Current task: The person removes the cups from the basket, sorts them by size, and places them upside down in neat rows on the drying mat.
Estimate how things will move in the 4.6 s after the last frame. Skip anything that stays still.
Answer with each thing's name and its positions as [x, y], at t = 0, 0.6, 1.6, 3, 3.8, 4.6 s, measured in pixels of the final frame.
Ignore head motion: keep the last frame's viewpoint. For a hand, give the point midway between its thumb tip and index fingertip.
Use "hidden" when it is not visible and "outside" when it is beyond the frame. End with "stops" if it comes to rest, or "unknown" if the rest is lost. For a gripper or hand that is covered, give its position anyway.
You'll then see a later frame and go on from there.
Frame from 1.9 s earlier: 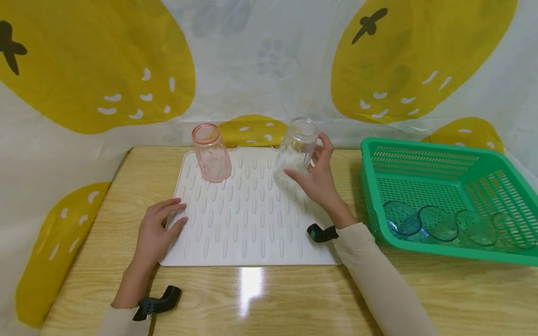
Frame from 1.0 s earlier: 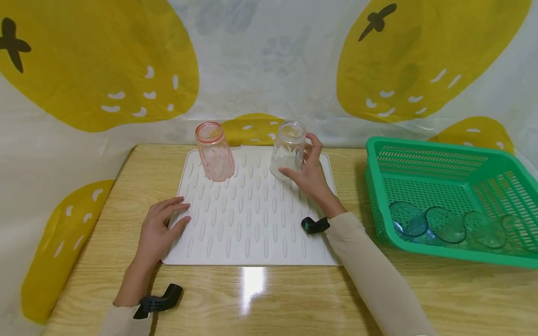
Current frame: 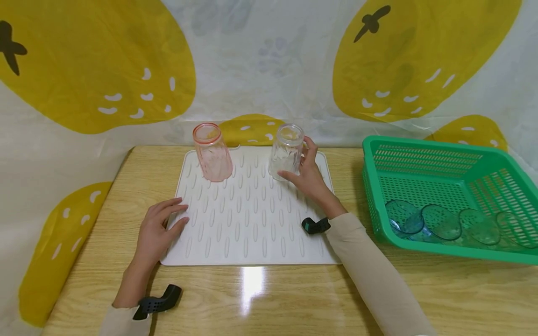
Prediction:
right hand: [296, 154] [297, 154] [307, 143] [343, 162] [394, 193] [412, 209]

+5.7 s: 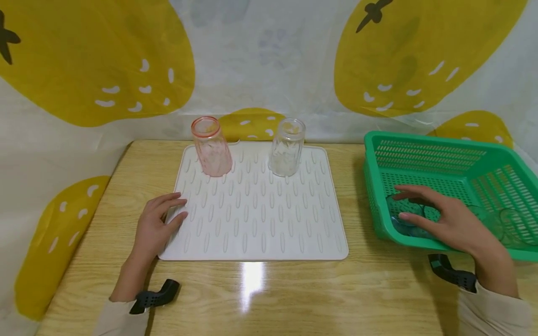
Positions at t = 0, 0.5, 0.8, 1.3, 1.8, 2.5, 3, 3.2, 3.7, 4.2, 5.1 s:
blue-tinted glass: [404, 214] [404, 210] [405, 211] [406, 208] [407, 202] [415, 188] [397, 188] [386, 192] [362, 197] [330, 194] [279, 191]
left hand: [189, 209] [189, 209] [189, 209] [189, 208] [189, 208] [189, 209] [189, 209] [189, 209] [189, 209] [189, 208] [207, 204]
right hand: [406, 203] [404, 206] [402, 207] [406, 200] [422, 194] [442, 185] [426, 190] [416, 194] [389, 199] [357, 196] [303, 188]

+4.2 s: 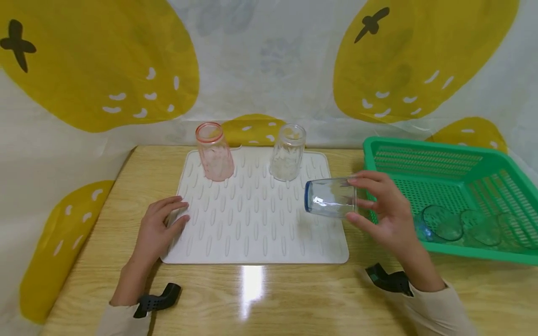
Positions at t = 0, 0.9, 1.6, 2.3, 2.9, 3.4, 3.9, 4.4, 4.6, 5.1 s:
blue-tinted glass: [330, 197] [281, 193] [251, 214] [245, 217] [248, 220] [243, 215] [231, 205] [220, 197] [216, 194] [200, 195]
left hand: [191, 212] [210, 207] [245, 214] [241, 221] [249, 223] [231, 217] [192, 213] [176, 224] [172, 228] [172, 237]
right hand: [357, 199] [304, 192] [272, 212] [260, 227] [246, 236] [245, 227] [235, 213] [224, 200] [220, 198] [205, 198]

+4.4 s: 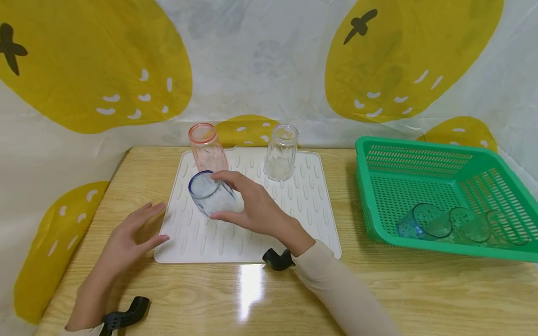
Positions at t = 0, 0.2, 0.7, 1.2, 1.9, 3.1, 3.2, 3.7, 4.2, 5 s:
blue-tinted glass: [212, 195] [208, 193] [193, 194] [185, 200] [182, 202] stops
left hand: [170, 223] [167, 228] [166, 236] unknown
right hand: [217, 198] [212, 196] [198, 197] [188, 200] [184, 203] [182, 198] [185, 194] [197, 187] [221, 189] [292, 198]

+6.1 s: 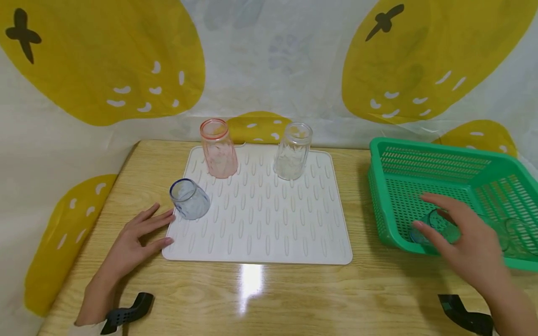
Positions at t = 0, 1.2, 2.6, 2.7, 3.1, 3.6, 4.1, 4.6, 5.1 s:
blue-tinted glass: [435, 227] [440, 227] [442, 216] [442, 212] [439, 202] [418, 195] [388, 196] [351, 206] [319, 220]
left hand: [176, 230] [176, 230] [177, 230] [177, 230] [176, 230] [163, 222] [190, 232] [239, 233] [268, 230]
right hand: [424, 212] [436, 223] [452, 212] [456, 208] [465, 196] [447, 198] [415, 197] [374, 208] [339, 223]

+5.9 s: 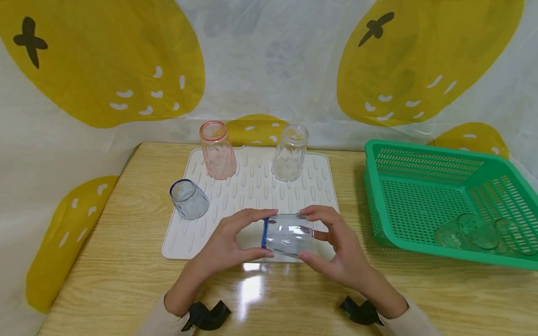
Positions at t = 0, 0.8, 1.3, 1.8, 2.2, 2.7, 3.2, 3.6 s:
blue-tinted glass: [288, 234] [282, 237] [282, 243] [280, 234] [279, 213] [267, 202] [252, 198] [239, 197]
left hand: [280, 236] [281, 239] [287, 246] [266, 241] [234, 247] [189, 249] [176, 239] [176, 239]
right hand: [308, 237] [284, 251] [287, 260] [289, 248] [286, 225] [276, 212] [259, 206] [247, 203]

